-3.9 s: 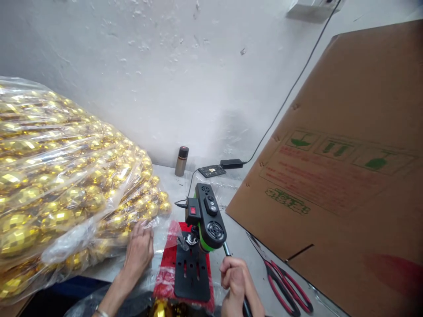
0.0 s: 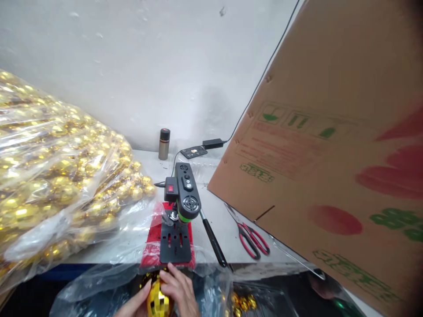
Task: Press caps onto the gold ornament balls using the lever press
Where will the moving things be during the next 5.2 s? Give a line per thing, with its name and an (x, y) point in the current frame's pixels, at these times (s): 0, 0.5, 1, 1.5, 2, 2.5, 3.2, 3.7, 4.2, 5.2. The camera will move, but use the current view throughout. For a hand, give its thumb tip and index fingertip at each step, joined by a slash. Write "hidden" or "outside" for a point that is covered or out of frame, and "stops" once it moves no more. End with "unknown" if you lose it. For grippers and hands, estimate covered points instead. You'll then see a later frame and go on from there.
black-handled press lever: (213, 241) (213, 241) (213, 241) (208, 250) (208, 253) (206, 251) (201, 246) (205, 245) (211, 244) (215, 243)
gold faceted ornament ball: hidden (166, 231) (174, 236) (178, 237) (178, 238) (178, 237) (181, 235) (168, 255) hidden hidden

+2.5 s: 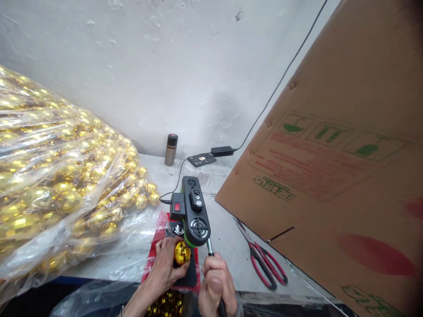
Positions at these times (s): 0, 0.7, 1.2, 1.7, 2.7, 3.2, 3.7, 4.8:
black-handled press lever: (215, 282) (208, 273) (214, 275) (222, 277) (228, 279) (226, 280) (217, 282) (212, 274)
gold faceted ornament ball: (182, 253) (185, 250) (170, 272) hidden hidden hidden hidden hidden
gold faceted ornament ball: hidden hidden hidden hidden (177, 245) (181, 253) (182, 254) (186, 250)
left hand: (181, 263)/(182, 243) (182, 265)/(184, 241) (164, 269)/(162, 239) (154, 202)/(151, 196) (177, 250)/(171, 234) (183, 262)/(181, 240) (184, 263)/(182, 242) (185, 265)/(184, 239)
right hand: (214, 276)/(198, 284) (203, 276)/(192, 280) unknown

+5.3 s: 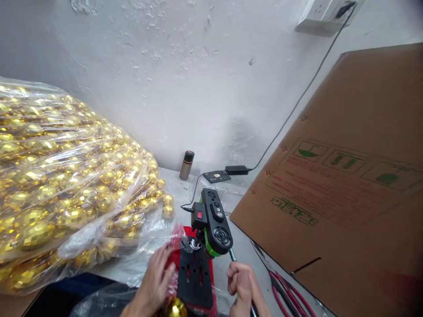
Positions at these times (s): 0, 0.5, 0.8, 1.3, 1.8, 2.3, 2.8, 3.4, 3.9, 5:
black-handled press lever: (238, 292) (244, 293) (245, 293) (254, 285) (252, 294) (253, 293) (240, 299) (238, 297) (236, 295) hidden
gold faceted ornament ball: (168, 211) (170, 217) (171, 234) (184, 265) (194, 269) (197, 271) (195, 271) (196, 272) (197, 271) (184, 300)
left hand: (171, 264)/(172, 248) (173, 220)/(172, 216) (174, 238)/(172, 230) (183, 261)/(179, 253) (194, 278)/(189, 256) (195, 283)/(194, 260) (193, 282)/(194, 261) (192, 283)/(195, 262) (193, 283)/(195, 261) (163, 258)/(164, 243)

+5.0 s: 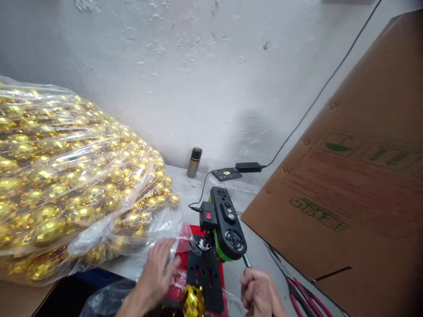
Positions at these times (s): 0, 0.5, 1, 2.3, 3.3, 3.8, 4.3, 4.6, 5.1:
black-handled press lever: hidden hidden (263, 305) (254, 309) (249, 304) (255, 303) (264, 303) (270, 303) (270, 304)
gold faceted ornament ball: hidden hidden (166, 241) (205, 272) (206, 271) (203, 277) (194, 314) hidden hidden
gold faceted ornament ball: (174, 200) (174, 200) (174, 200) (174, 200) (174, 200) (174, 200) (174, 200) (173, 246) (192, 260)
left hand: (170, 257)/(172, 242) (152, 200)/(156, 196) (165, 231)/(163, 230) (206, 283)/(205, 262) (207, 283)/(206, 262) (205, 299)/(202, 263) (163, 223)/(164, 218) (174, 239)/(172, 240) (191, 256)/(184, 247)

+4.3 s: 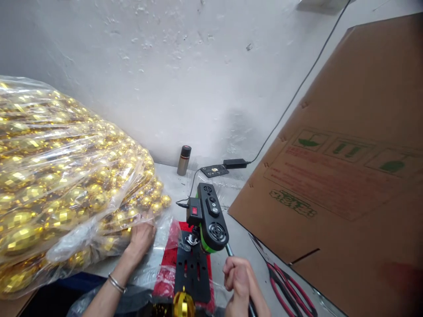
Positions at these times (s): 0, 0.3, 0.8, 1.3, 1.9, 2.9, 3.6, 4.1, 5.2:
black-handled press lever: (243, 286) (248, 285) (248, 286) (249, 284) (245, 288) (233, 291) (233, 292) (223, 289) (239, 290)
gold faceted ornament ball: (166, 201) (162, 243) (179, 255) (189, 259) (193, 264) (194, 265) (195, 264) (195, 262) hidden
left hand: (153, 221)/(154, 216) (163, 236)/(163, 237) (181, 251)/(174, 243) (189, 263)/(181, 247) (194, 275)/(189, 251) (196, 276)/(189, 251) (196, 275)/(190, 250) (197, 273)/(191, 248) (170, 207)/(167, 203)

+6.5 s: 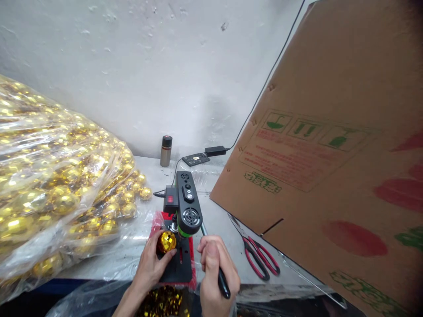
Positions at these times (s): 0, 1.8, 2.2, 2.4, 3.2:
black-handled press lever: (215, 263) (208, 268) stops
gold faceted ornament ball: (167, 242) (177, 252) stops
left hand: (168, 247)/(162, 231) (175, 260)/(174, 240) stops
right hand: (207, 242)/(194, 260) (207, 258)/(191, 279) (207, 262)/(191, 278) stops

